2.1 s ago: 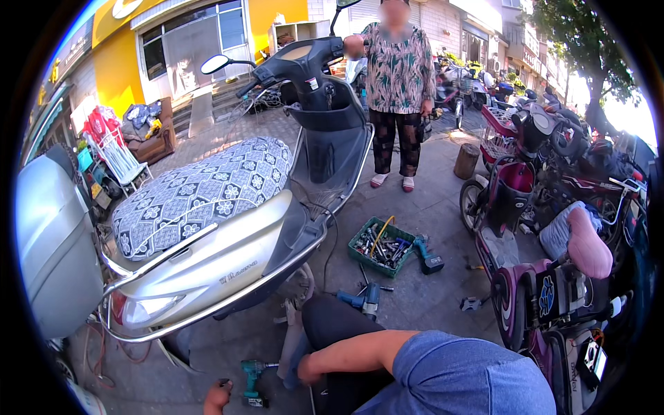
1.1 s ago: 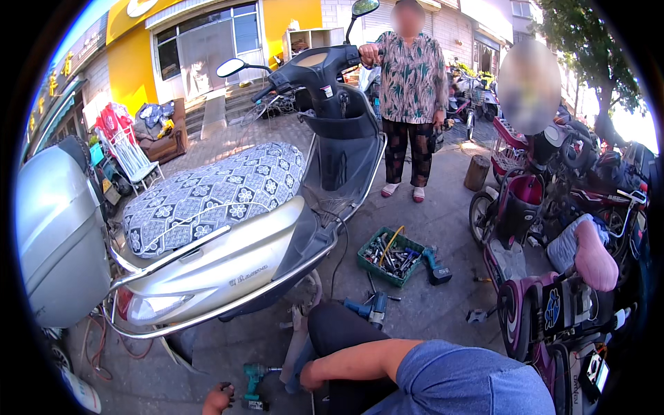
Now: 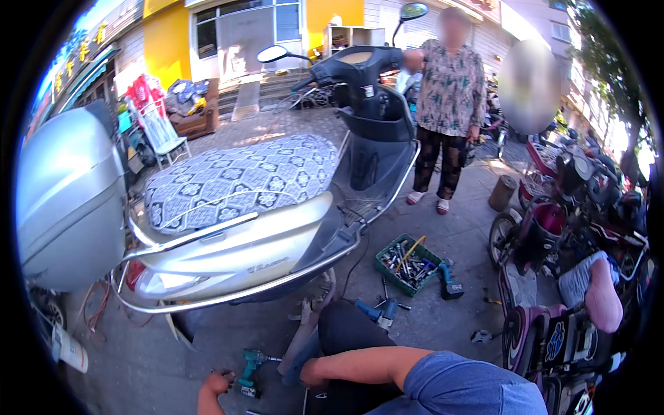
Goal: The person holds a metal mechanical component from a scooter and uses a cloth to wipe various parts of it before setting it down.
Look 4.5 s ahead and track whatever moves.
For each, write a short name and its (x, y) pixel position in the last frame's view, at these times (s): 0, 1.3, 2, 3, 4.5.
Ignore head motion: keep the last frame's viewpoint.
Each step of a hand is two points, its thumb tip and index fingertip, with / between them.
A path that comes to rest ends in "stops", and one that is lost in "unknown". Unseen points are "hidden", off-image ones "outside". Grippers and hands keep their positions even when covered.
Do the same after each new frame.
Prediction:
left hand: (235, 375)/(233, 375) (236, 368)/(225, 361) stops

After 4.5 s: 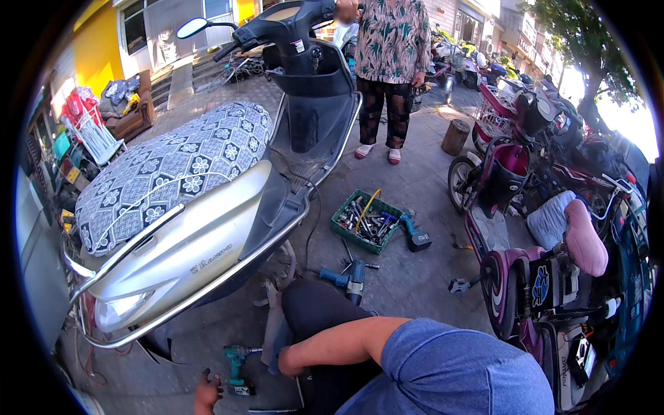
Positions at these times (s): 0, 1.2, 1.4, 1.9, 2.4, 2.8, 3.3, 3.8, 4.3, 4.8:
left hand: (217, 377)/(211, 373) (223, 380)/(224, 383) (224, 380)/(219, 377) (224, 380)/(223, 381) (225, 374)/(215, 372) (225, 385)/(226, 387) (226, 380)/(216, 373) (225, 381)/(217, 376) (225, 382)/(221, 379) (226, 382)/(225, 383)
right hand: (295, 378)/(292, 372) (298, 375)/(299, 370) (298, 374)/(296, 371) (297, 369)/(296, 366) (304, 371)/(302, 362) (300, 377)/(300, 368) stops

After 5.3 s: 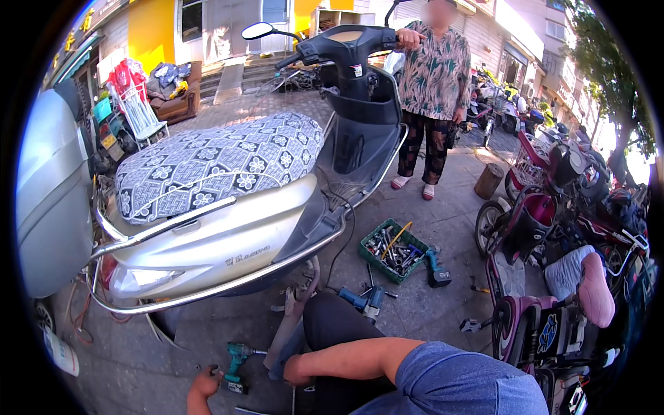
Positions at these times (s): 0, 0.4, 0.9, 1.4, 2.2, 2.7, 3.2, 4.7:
left hand: (221, 375)/(214, 367) (222, 377)/(220, 380) (221, 375)/(216, 371) (224, 378)/(218, 375) (228, 373)/(224, 372) (225, 376)/(221, 374) (225, 371)/(224, 371) (224, 373)/(219, 368)

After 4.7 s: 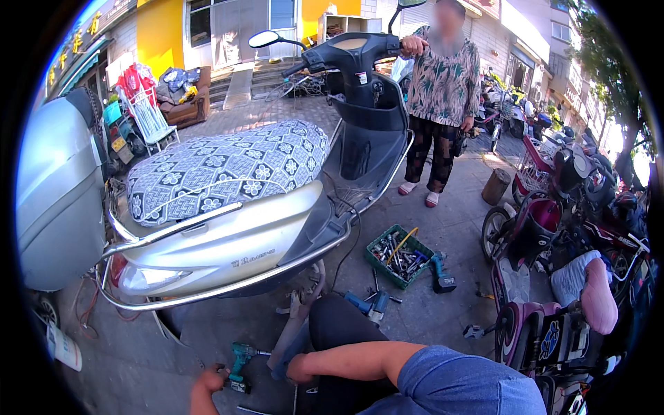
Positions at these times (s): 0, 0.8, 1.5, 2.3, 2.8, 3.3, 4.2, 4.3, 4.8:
left hand: (227, 373)/(222, 369) (225, 373)/(218, 368) (228, 375)/(225, 374) (231, 375)/(228, 377) (226, 377)/(223, 376) (208, 366)/(208, 373) (232, 378)/(228, 384) (237, 381)/(232, 386) (232, 375)/(227, 380)

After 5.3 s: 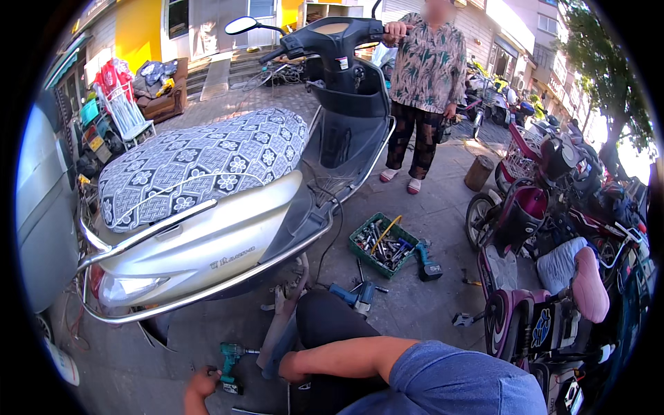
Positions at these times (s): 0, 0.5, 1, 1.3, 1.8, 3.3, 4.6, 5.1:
round metal brake shoe assembly: hidden hidden hidden hidden hidden (236, 352) (248, 346) (252, 345)
left hand: (219, 374)/(215, 374) (216, 376)/(218, 383) (219, 376)/(215, 373) (221, 375)/(217, 372) (220, 375)/(216, 374) (223, 352)/(240, 346) (234, 353)/(235, 352) (241, 354)/(237, 351)
right hand: (294, 378)/(292, 375) (295, 384)/(293, 382) (293, 381)/(292, 379) (290, 379)/(289, 376) (289, 381)/(287, 378) (249, 370)/(243, 358) (252, 338)/(256, 338) (256, 342)/(263, 336)

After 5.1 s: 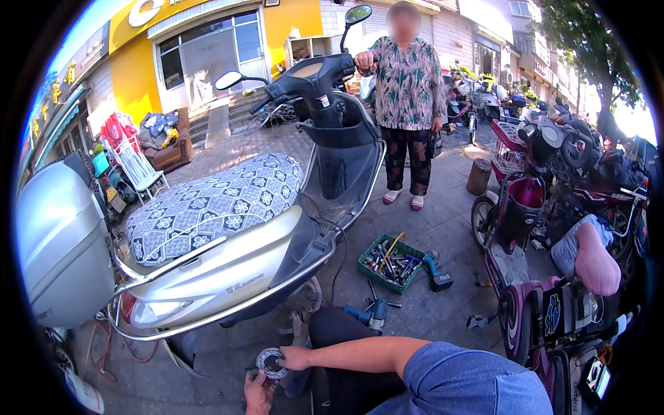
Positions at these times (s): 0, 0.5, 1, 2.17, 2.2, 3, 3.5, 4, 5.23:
round metal brake shoe assembly: (272, 363) (268, 363) (266, 362) (264, 367) (264, 368) (266, 372) (288, 385) (289, 383) (296, 392)
left hand: (261, 371)/(258, 369) (255, 371)/(260, 365) (251, 366)/(263, 358) (260, 370)/(265, 368) (262, 371)/(268, 369) (267, 372)/(271, 368) (303, 399)/(300, 395) (304, 397)/(302, 392) (305, 398)/(299, 398)
right hand: (276, 360)/(282, 355) (271, 359)/(275, 356) (270, 358)/(272, 359) (264, 360)/(266, 364) (264, 363)/(266, 367) (262, 367)/(264, 373) (296, 390)/(299, 385) (296, 389)/(299, 383) (306, 389)/(308, 386)

